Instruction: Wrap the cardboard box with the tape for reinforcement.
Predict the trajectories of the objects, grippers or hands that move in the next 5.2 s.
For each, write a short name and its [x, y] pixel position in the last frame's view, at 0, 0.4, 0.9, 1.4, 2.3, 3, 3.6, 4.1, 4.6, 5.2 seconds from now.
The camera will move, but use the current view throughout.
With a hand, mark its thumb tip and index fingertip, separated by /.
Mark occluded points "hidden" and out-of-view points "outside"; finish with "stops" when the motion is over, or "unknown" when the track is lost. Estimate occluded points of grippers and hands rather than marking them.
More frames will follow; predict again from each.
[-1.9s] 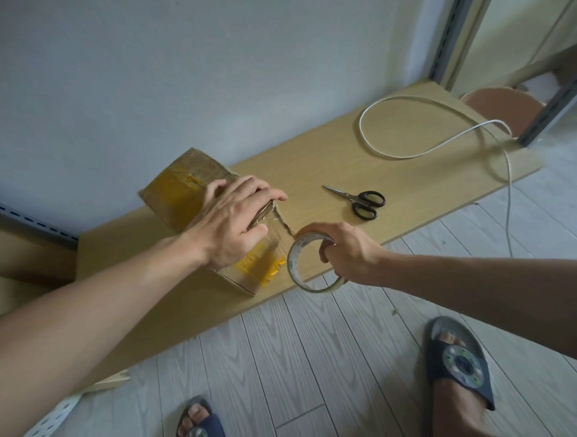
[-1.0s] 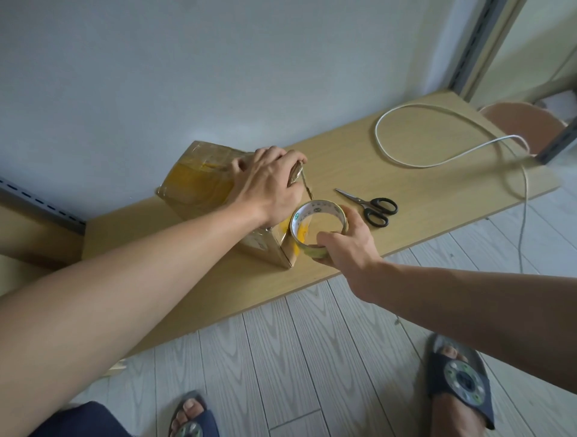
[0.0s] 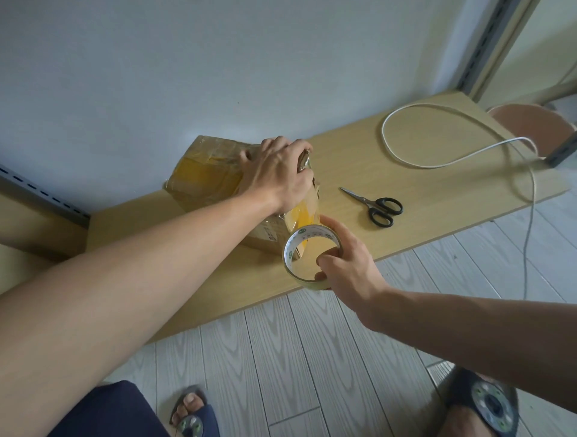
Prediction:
taped cardboard box: [242, 192] [244, 187] [252, 192] [274, 150] [277, 180] [193, 214] [171, 228] [162, 230] [156, 235] [181, 246]
roll of clear packing tape: [313, 257] [301, 296] [284, 304] [279, 230] [303, 252] [227, 189] [274, 197] [285, 203] [258, 220] [265, 202]
left hand: [305, 164]/[309, 148] [301, 153]/[305, 139] [262, 230]/[298, 145] [272, 189]/[224, 123] [272, 202]/[277, 107] [180, 210]/[156, 166] [119, 243]/[153, 219] [101, 245]/[153, 230] [146, 258]/[116, 167] [242, 251]/[239, 181]
right hand: [328, 263]/[315, 217] [320, 300]/[300, 243] [304, 300]/[286, 244] [303, 234]/[281, 159] [331, 248]/[280, 192] [253, 193]/[213, 148] [283, 198]/[283, 188] [296, 196]/[290, 192] [262, 212]/[263, 208] [277, 201]/[275, 190]

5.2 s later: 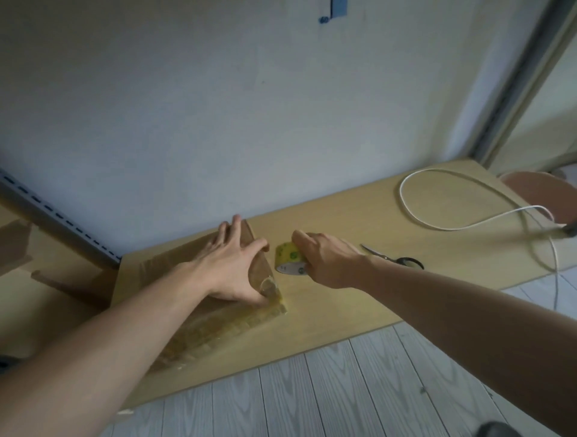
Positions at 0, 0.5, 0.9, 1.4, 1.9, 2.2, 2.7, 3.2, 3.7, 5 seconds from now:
taped cardboard box: [212, 297] [233, 288] [262, 276] [232, 279] [212, 282] [199, 285] [182, 288] [201, 281] [204, 287] [192, 291]
roll of clear packing tape: [293, 259] [302, 234] [292, 217] [281, 234] [310, 236] [296, 243] [262, 265] [221, 227] [196, 246] [276, 269]
left hand: [270, 307]/[268, 237] [271, 289]/[274, 205] [257, 322]/[257, 211] [215, 330]/[204, 228] [198, 334]/[187, 241] [187, 334]/[174, 242] [192, 286]/[169, 225] [177, 266]/[153, 228] [158, 285]/[174, 264] [190, 268]/[148, 227]
right hand: [304, 258]/[303, 248] [321, 231]/[314, 220] [309, 212]/[295, 205] [305, 221]/[281, 210] [321, 223]/[310, 211] [308, 231]/[299, 221] [274, 251]/[270, 246] [245, 230]/[232, 214] [226, 246]/[209, 221] [293, 265]/[285, 257]

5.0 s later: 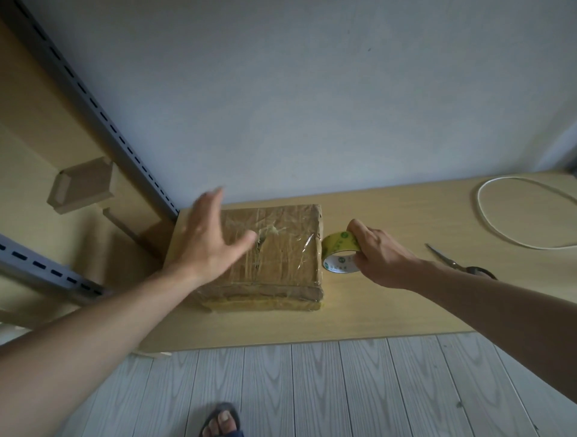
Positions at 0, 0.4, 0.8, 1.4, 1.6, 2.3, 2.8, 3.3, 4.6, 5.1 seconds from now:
taped cardboard box: [261, 257] [268, 256] [343, 250] [296, 259] [298, 255] [299, 253] [300, 253] [297, 254] [319, 259] [318, 257]
roll of clear packing tape: [343, 252] [344, 249] [386, 174] [296, 193] [329, 188] [379, 215] [378, 224] [366, 239] [329, 219] [422, 239]
left hand: [266, 234]/[227, 185] [318, 298]/[339, 212] [365, 263]/[362, 151] [295, 244]/[278, 190] [291, 244]/[274, 192] [292, 245]/[275, 193] [289, 237]/[278, 191] [339, 226]/[286, 179] [276, 221]/[282, 225] [268, 227]/[290, 242]
right hand: [360, 251]/[355, 242] [362, 248]/[356, 238] [403, 176]/[401, 163] [318, 188]/[303, 172] [351, 175]/[326, 163] [393, 189]/[378, 193] [393, 201]/[379, 202] [367, 222]/[369, 221] [351, 213]/[332, 195] [434, 231]/[428, 226]

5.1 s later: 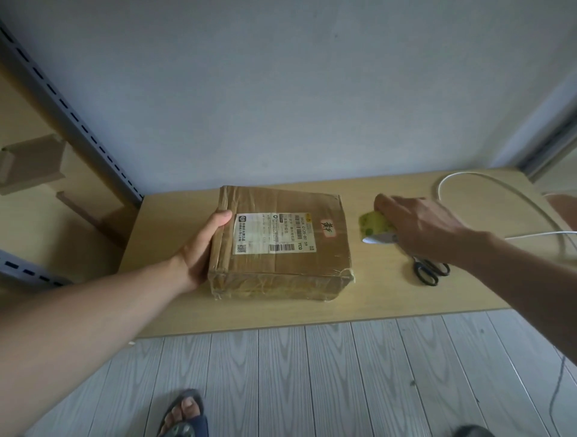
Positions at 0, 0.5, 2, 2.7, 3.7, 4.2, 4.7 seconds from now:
taped cardboard box: [281, 243] [278, 244] [309, 233] [269, 232] [268, 232] [305, 248] [295, 258]
roll of clear packing tape: [379, 227] [370, 230] [340, 171] [352, 164] [329, 215] [305, 192] [263, 214]
left hand: [231, 213]/[253, 229] [227, 217]/[250, 231] [318, 228]/[317, 167] [283, 220]/[245, 162] [321, 199]/[265, 149] [278, 205]/[262, 192] [272, 274]/[264, 198]
right hand: [390, 219]/[385, 214] [382, 221]/[375, 217] [357, 178]/[346, 156] [350, 157]/[352, 148] [349, 207]/[339, 201] [322, 191]/[312, 176] [284, 216]/[275, 198]

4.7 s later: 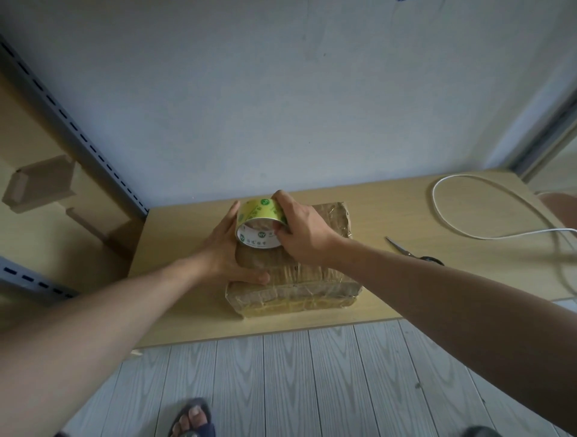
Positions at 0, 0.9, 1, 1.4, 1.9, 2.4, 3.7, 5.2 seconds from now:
taped cardboard box: [294, 263] [292, 260] [292, 260] [295, 259] [296, 258] [330, 235] [288, 229] [308, 267]
roll of clear packing tape: [261, 223] [382, 229] [382, 233] [368, 248] [367, 248] [367, 170] [360, 190] [270, 222]
left hand: [272, 279]/[263, 207] [272, 280]/[251, 206] [272, 281]/[251, 206] [271, 283]/[257, 203] [348, 299]/[366, 211] [338, 228]/[334, 175] [276, 204]/[270, 171] [286, 276]/[276, 215]
right hand: [281, 224]/[273, 207] [389, 222]/[387, 217] [390, 222]/[387, 217] [373, 237]/[367, 230] [377, 240]/[366, 228] [388, 175]/[379, 161] [374, 172]/[361, 172] [288, 218]/[278, 208]

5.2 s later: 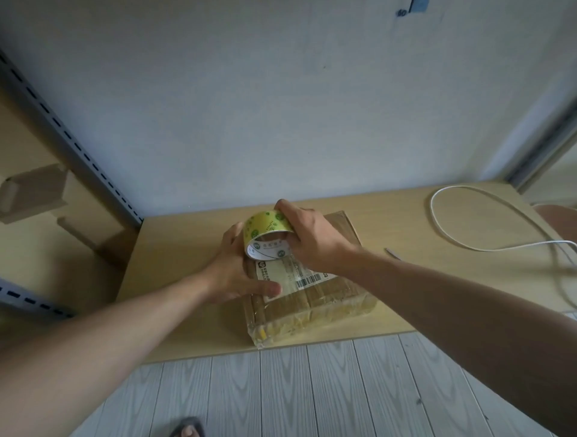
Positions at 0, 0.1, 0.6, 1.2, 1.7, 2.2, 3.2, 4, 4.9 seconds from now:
taped cardboard box: [308, 281] [308, 281] [314, 278] [314, 277] [312, 279] [315, 269] [312, 269] [261, 259] [251, 258]
roll of clear packing tape: [270, 235] [271, 235] [359, 214] [390, 234] [383, 249] [391, 257] [375, 209] [290, 185] [316, 225]
left hand: [287, 291]/[276, 228] [284, 289]/[273, 227] [283, 290]/[265, 223] [284, 292]/[268, 225] [285, 290]/[268, 223] [422, 314]/[386, 220] [341, 242]/[336, 203] [250, 225]/[242, 191] [239, 230]/[234, 197]
right hand: [289, 231]/[278, 220] [287, 223]/[279, 216] [366, 194]/[358, 193] [398, 226]/[394, 218] [387, 236]/[384, 236] [397, 247]/[381, 238] [390, 209]/[390, 190] [307, 170]/[289, 168] [326, 212]/[318, 212]

